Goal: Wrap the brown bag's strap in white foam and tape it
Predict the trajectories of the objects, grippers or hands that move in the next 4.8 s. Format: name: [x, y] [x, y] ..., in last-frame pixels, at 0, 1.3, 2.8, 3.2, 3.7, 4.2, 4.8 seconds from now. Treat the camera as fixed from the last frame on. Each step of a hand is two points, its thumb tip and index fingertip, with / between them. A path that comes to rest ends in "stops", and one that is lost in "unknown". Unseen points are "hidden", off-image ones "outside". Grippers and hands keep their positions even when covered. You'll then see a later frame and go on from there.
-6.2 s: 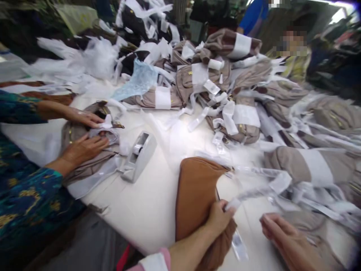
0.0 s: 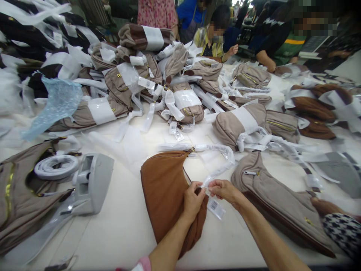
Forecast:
brown shoulder bag: [169, 196] [170, 197] [162, 210] [170, 217] [198, 211] [201, 220] [212, 219]
left hand: [204, 190]/[202, 186] [207, 191]/[206, 189] [169, 174]/[166, 167] [173, 179]/[177, 169] [170, 193]/[170, 192] [165, 172]/[171, 173] [170, 182]/[172, 174]
right hand: [209, 190]/[210, 190] [209, 185]/[204, 187] [169, 145]/[169, 146] [170, 138]/[162, 139] [180, 228]/[177, 218] [194, 201]/[190, 194] [174, 188]/[175, 178]

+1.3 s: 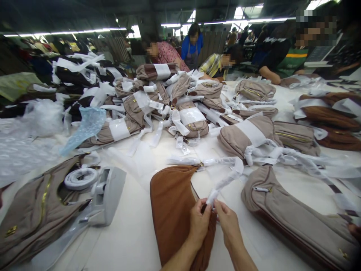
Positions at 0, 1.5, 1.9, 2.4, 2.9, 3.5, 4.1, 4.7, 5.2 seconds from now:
brown shoulder bag: [176, 211] [168, 223] [174, 228] [203, 227] [206, 236] [219, 237] [223, 246] [228, 248] [227, 246]
left hand: [213, 206]/[212, 204] [175, 186]/[172, 180] [177, 190]/[182, 181] [175, 206]/[176, 205] [171, 184]/[178, 186] [176, 194]/[178, 186] [179, 203]/[174, 203] [181, 206]/[177, 202] [183, 201]/[182, 199]
right hand: [215, 199]/[211, 202] [175, 159]/[175, 159] [174, 153]/[168, 153] [187, 247]/[183, 234] [200, 216]/[197, 209] [180, 201]/[181, 191] [186, 206]/[183, 200] [185, 203]/[185, 203] [187, 201]/[189, 200]

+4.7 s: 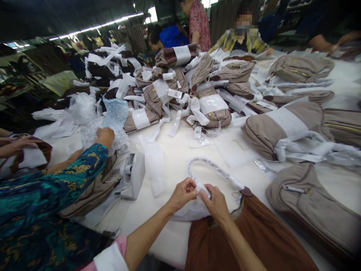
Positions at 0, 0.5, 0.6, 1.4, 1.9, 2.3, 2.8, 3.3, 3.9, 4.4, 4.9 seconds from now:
brown shoulder bag: [248, 239] [247, 238] [247, 238] [250, 240] [253, 240] [251, 243] [252, 242] [253, 242] [249, 241] [254, 245] [257, 248]
left hand: [199, 193]/[195, 189] [201, 189]/[200, 187] [202, 189]/[202, 185] [202, 191]/[202, 192] [203, 190]/[203, 191] [202, 190]/[203, 184] [200, 184]/[203, 181] [185, 178]/[187, 172] [207, 194]/[207, 194] [208, 193]/[208, 193] [212, 194]/[212, 194]
right hand: [203, 191]/[202, 191] [205, 189]/[207, 189] [205, 189]/[207, 189] [208, 191]/[207, 189] [208, 188]/[209, 187] [207, 190]/[207, 183] [205, 184]/[204, 186] [213, 180]/[206, 185] [207, 193]/[211, 176] [215, 190]/[213, 180] [217, 185]/[213, 182]

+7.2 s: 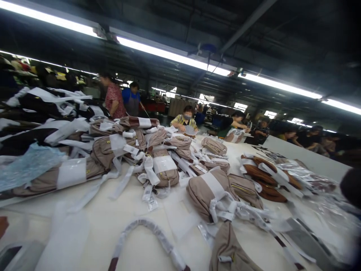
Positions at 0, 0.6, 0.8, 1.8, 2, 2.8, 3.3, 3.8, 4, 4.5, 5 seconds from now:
white foam strip: hidden hidden hidden [192, 262] [192, 262] [192, 262] [192, 262] [192, 262] [192, 262] [192, 262] [196, 248]

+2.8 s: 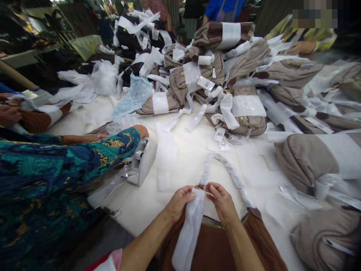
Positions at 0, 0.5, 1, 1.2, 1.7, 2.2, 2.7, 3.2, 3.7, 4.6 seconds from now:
brown shoulder bag: [220, 245] [220, 246] [226, 245] [230, 245] [234, 255] [229, 253] [225, 253] [222, 252] [223, 257] [217, 265]
white foam strip: [278, 211] [278, 211] [278, 211] [278, 211] [278, 211] [287, 204] [208, 194] [199, 197] [204, 202] [208, 211]
left hand: [196, 197]/[199, 191] [203, 190]/[204, 186] [198, 196]/[200, 196] [197, 195]/[201, 195] [202, 201]/[204, 200] [200, 200]/[201, 197] [211, 211]/[215, 209] [204, 207]/[199, 195] [206, 209]/[205, 201] [212, 218]/[207, 213]
right hand: [212, 186]/[208, 185] [215, 181]/[207, 188] [203, 197]/[205, 201] [203, 205]/[204, 207] [203, 206]/[201, 207] [281, 215]/[276, 207] [214, 199]/[210, 195] [210, 203]/[206, 199] [216, 209]/[221, 199] [216, 218]/[213, 218]

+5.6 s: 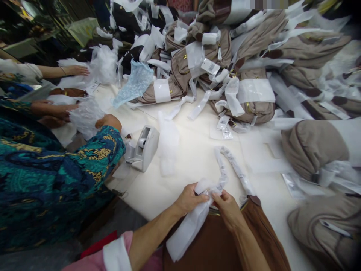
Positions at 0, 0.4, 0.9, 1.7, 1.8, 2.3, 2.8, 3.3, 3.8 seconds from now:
brown shoulder bag: [223, 241] [220, 239] [219, 241] [220, 244] [218, 245] [224, 243] [233, 243] stops
white foam strip: [206, 187] [202, 186] [200, 186] [204, 189] [204, 189] [205, 189] [216, 196] stops
right hand: [214, 193]/[212, 189] [218, 193]/[222, 189] [214, 186]/[212, 186] [213, 193]/[211, 187] [212, 193]/[212, 195] [220, 191]/[227, 184] [212, 193]/[213, 196] [223, 194]/[217, 198] [215, 197]/[220, 203]

